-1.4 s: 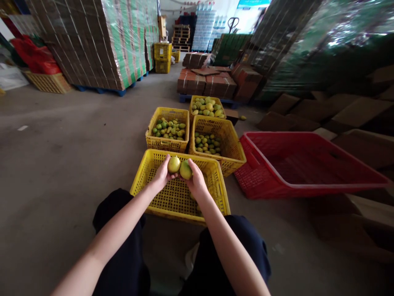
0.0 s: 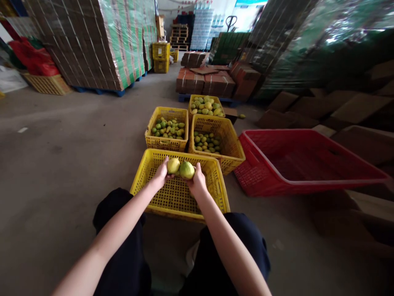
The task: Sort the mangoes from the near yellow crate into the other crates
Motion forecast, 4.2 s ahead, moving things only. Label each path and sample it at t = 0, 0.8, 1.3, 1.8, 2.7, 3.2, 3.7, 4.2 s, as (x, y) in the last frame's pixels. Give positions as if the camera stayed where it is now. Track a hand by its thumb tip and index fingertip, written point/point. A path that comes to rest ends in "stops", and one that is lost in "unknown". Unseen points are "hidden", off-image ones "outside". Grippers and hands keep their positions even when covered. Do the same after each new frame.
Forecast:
right hand: (195, 158)/(190, 165) (196, 159)/(189, 164) (195, 162)/(190, 165) (195, 159)/(189, 164) (195, 160)/(189, 167) (195, 160)/(187, 171) (188, 160)/(186, 164) (187, 157)/(188, 163)

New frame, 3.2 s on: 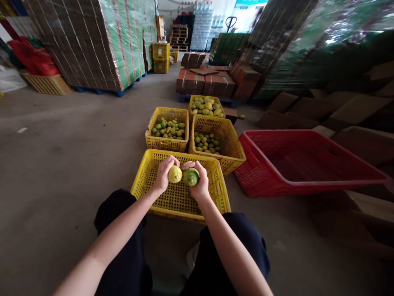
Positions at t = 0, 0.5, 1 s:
yellow mango: (175, 174) (177, 166) (176, 164)
green mango: (191, 177) (189, 169) (187, 168)
right hand: (196, 161)/(188, 171) (189, 160)/(187, 164) (188, 158)/(189, 164)

